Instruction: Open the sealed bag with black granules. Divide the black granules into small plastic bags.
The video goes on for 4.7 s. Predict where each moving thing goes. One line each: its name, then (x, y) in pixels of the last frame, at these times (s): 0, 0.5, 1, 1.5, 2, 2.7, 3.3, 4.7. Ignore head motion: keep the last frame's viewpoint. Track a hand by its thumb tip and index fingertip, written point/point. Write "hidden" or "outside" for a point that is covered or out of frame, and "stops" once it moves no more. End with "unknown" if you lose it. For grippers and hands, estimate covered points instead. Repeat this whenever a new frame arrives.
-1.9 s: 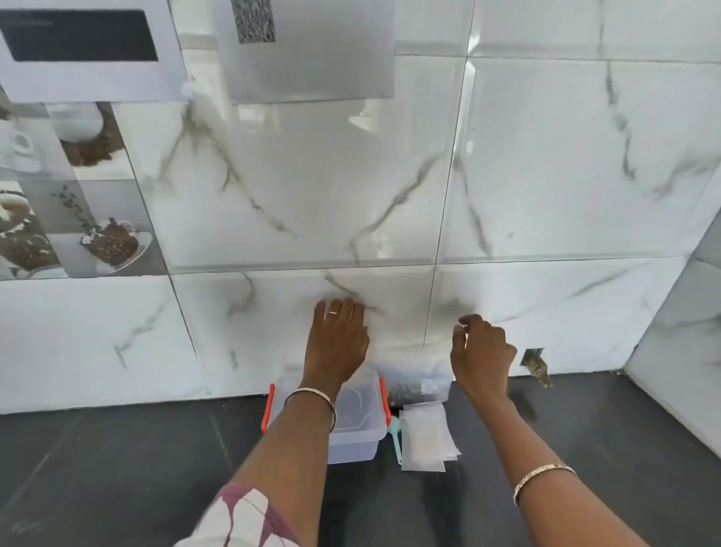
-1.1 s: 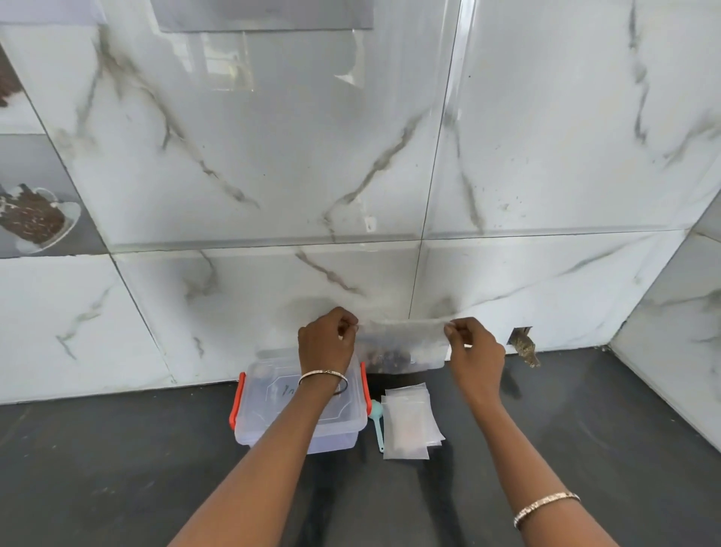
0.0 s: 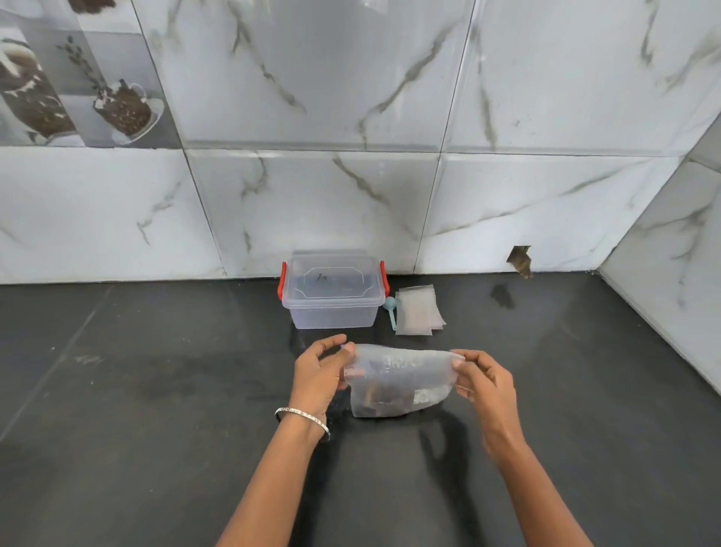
large clear zip bag with blue seal and black granules: (400, 381) (398, 365) (414, 365) (424, 373) (408, 366) (410, 362) (410, 369) (373, 353)
left hand: (352, 347)/(348, 340) (356, 330)/(354, 315) (433, 289)/(431, 289) (448, 307)/(444, 317) (406, 315)/(399, 323) (375, 319)/(379, 328) (396, 347)/(410, 338) (410, 267)/(412, 277)
right hand: (453, 363)/(448, 357) (437, 322)/(432, 334) (447, 310)/(449, 304) (441, 317)/(442, 319) (461, 317)/(463, 316) (471, 308)/(472, 305) (451, 314)/(451, 298) (463, 289)/(461, 306)

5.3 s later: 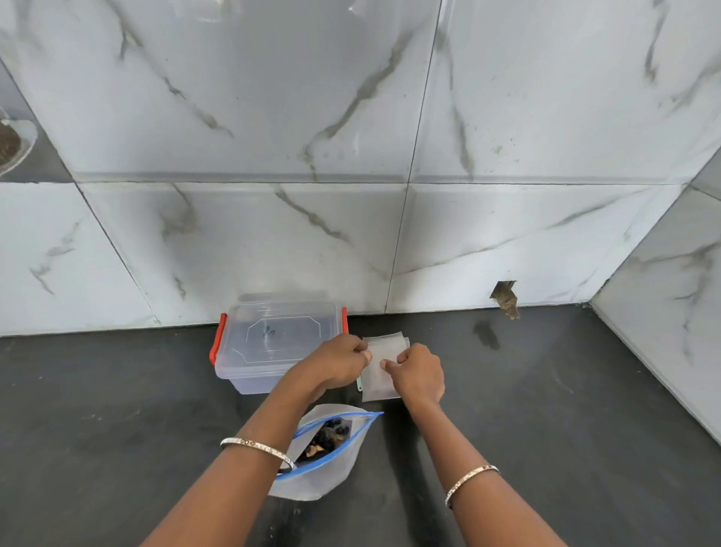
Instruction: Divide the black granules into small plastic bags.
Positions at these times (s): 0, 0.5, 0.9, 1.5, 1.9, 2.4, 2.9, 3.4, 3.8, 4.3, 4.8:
small clear plastic pouch: (382, 365) (393, 371) (368, 377) (269, 357) (270, 361) (273, 378) (313, 429) (313, 435) (315, 434) (384, 491) (440, 545)
small teal measuring scoop: (359, 383) (359, 383) (358, 371) (357, 358) (354, 366) (356, 402) (382, 440) (378, 430) (417, 396) (443, 438) (479, 439)
left hand: (368, 354)/(366, 346) (368, 327)/(377, 327) (343, 359)/(356, 359) (239, 373)/(281, 351) (263, 365)/(282, 353) (258, 389)/(287, 358) (293, 417)/(330, 405) (309, 427)/(333, 410) (323, 426)/(331, 398) (398, 459)/(393, 415) outside/(434, 477)
right hand: (384, 358)/(401, 363) (402, 358)/(412, 361) (385, 361)/(386, 369) (349, 368)/(364, 361) (357, 368)/(375, 366) (377, 405)/(383, 403) (383, 458)/(402, 459) (383, 429)/(396, 418) (430, 427)/(430, 429) (388, 476)/(402, 473) (458, 494)/(453, 495)

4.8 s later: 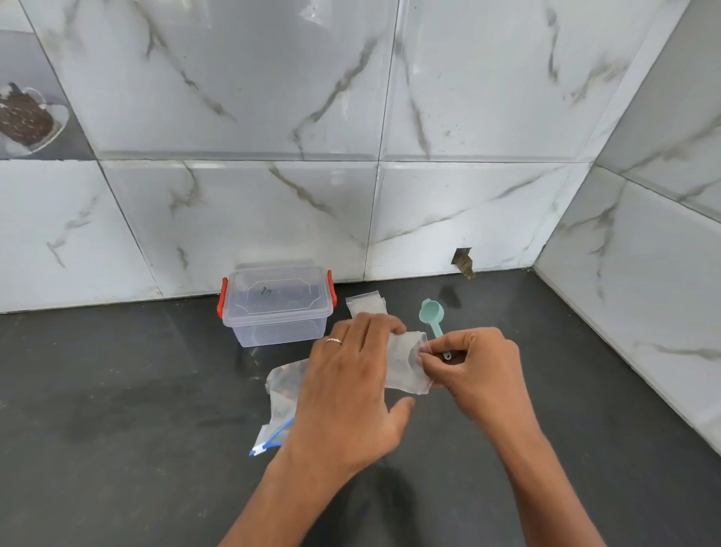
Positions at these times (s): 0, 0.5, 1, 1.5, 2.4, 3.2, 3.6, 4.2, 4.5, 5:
large clear zip bag with blue seal and black granules: (283, 400) (283, 400) (283, 400) (283, 400) (283, 400) (283, 400) (280, 409) (301, 396) (302, 394) (312, 405)
small clear plastic pouch: (407, 362) (417, 374) (409, 382) (399, 381) (353, 422) (271, 426) (226, 423) (242, 391) (251, 386) (262, 390)
small teal measuring scoop: (434, 320) (434, 317) (412, 314) (397, 311) (399, 321) (329, 408) (343, 391) (321, 424) (332, 402) (339, 438)
left hand: (421, 407)/(403, 337) (443, 387)/(423, 359) (436, 391)/(405, 367) (429, 396)/(407, 374) (385, 425)/(373, 415) (294, 423)/(287, 389) (278, 413)/(270, 388) (264, 386)/(261, 387) (270, 387)/(266, 389) (282, 386)/(279, 387)
right hand: (421, 357)/(417, 356) (420, 367)/(423, 363) (398, 397)/(393, 358) (379, 394)/(375, 348) (412, 381)/(388, 361) (363, 448)/(355, 440) (382, 390)/(372, 382) (354, 429)/(342, 426) (364, 410)/(343, 398) (362, 444)/(356, 451)

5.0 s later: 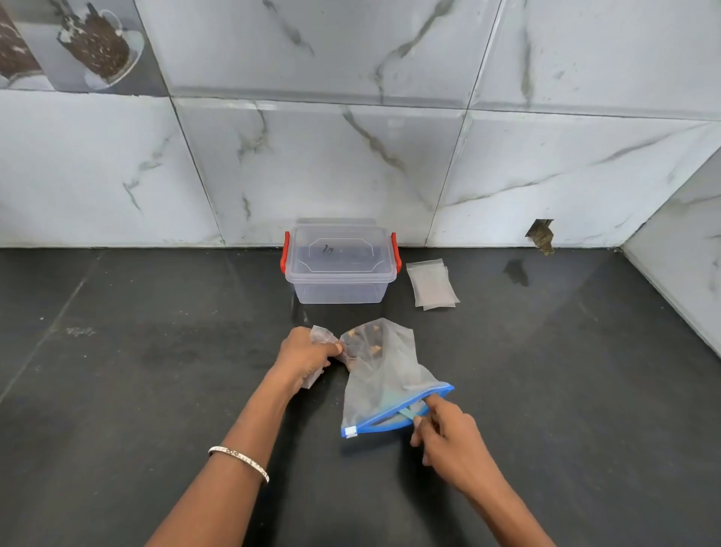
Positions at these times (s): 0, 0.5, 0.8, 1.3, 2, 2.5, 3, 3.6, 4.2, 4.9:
large clear zip bag with blue seal and black granules: (385, 378) (398, 359) (393, 371) (392, 365) (403, 366) (405, 357) (402, 353) stops
small clear plastic pouch: (320, 348) (331, 327) (311, 329) (346, 294) (376, 283) (385, 281) (348, 312) (344, 342) (370, 398) (382, 409)
small teal measuring scoop: (399, 408) (398, 393) (406, 402) (409, 377) (404, 384) (402, 378) (410, 339) (397, 361) (419, 357) (428, 383)
left hand: (339, 347)/(336, 348) (352, 321)/(355, 321) (314, 336)/(325, 325) (350, 304)/(348, 294) (396, 295)/(391, 292) (402, 292)/(393, 286) (354, 313)/(351, 325) (364, 336)/(365, 328) (400, 410)/(394, 376) (401, 414)/(403, 381)
right hand: (423, 417)/(416, 424) (422, 415)/(405, 404) (433, 421)/(421, 424) (432, 396)/(417, 395) (440, 425)/(418, 424) (430, 409)/(412, 410) (438, 378)/(439, 393) (435, 393)/(421, 385) (440, 384)/(433, 398) (446, 399)/(441, 387)

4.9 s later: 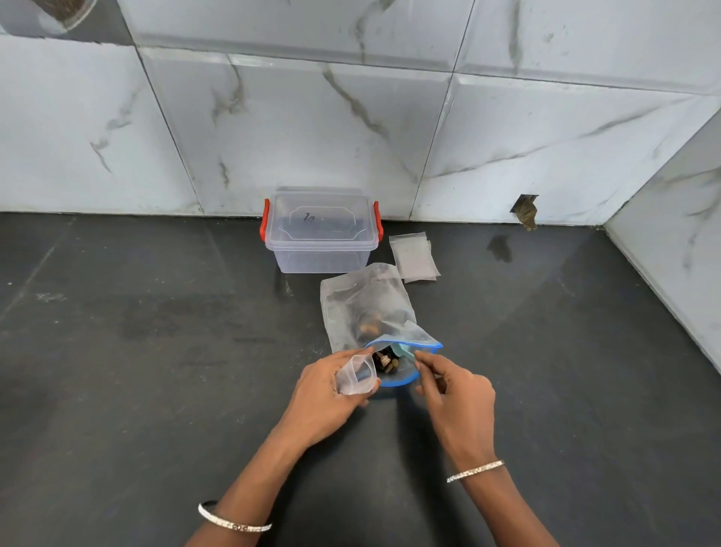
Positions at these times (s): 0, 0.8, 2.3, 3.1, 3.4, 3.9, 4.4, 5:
small clear plastic pouch: (356, 376) (340, 366) (338, 363) (346, 363) (351, 368) (342, 370) (344, 368) (327, 367)
small teal measuring scoop: (403, 352) (387, 360) (382, 361) (395, 366) (397, 355) (351, 376) (398, 380) (379, 369)
left hand: (374, 380)/(378, 348) (370, 364)/(377, 364) (369, 362)/(375, 365) (375, 374)/(373, 345) (383, 380)/(373, 352) (376, 380)/(368, 358) (362, 384)/(370, 353) (358, 378)/(358, 347)
right hand: (420, 367)/(415, 356) (411, 378)/(402, 368) (404, 375)/(396, 367) (420, 383)/(416, 379) (433, 376)/(427, 366) (389, 398)/(372, 392) (427, 386)/(427, 381) (399, 383)/(391, 375)

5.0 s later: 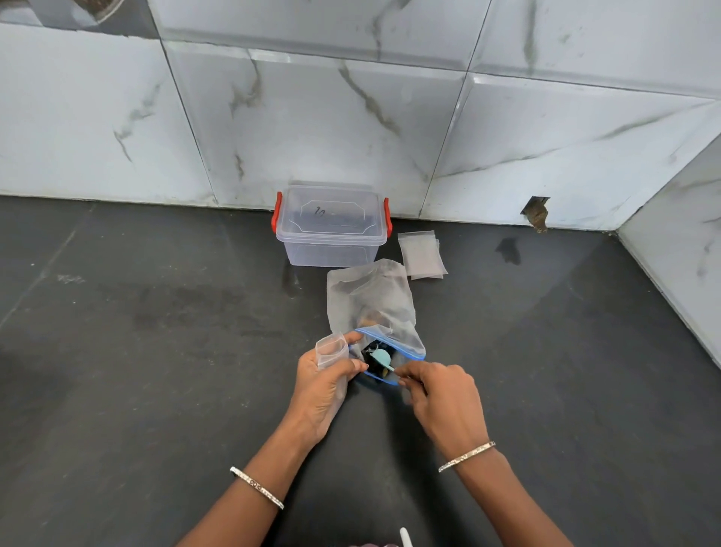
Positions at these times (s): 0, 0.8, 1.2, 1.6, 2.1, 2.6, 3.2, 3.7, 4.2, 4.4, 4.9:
small clear plastic pouch: (331, 356) (331, 356) (329, 361) (328, 364) (339, 371) (339, 380) (341, 378) (341, 367) (334, 359) (330, 360) (336, 357)
small teal measuring scoop: (383, 361) (385, 360) (379, 367) (378, 369) (392, 369) (341, 385) (390, 389) (396, 360) (377, 362) (368, 362) (389, 361)
left hand: (361, 369)/(362, 339) (363, 365)/(365, 334) (363, 368)/(366, 336) (362, 368)/(367, 336) (364, 384)/(364, 352) (371, 389)/(360, 363) (366, 383)/(361, 356) (366, 376)/(364, 348) (363, 375)/(366, 344) stops
right hand: (402, 376)/(394, 367) (406, 376)/(406, 371) (398, 382)/(397, 378) (396, 390)/(393, 386) (419, 393)/(416, 386) (373, 416)/(363, 406) (415, 407)/(415, 401) (394, 394)/(402, 397) (389, 380)/(391, 376) (383, 381)/(386, 378) (409, 386)/(410, 381)

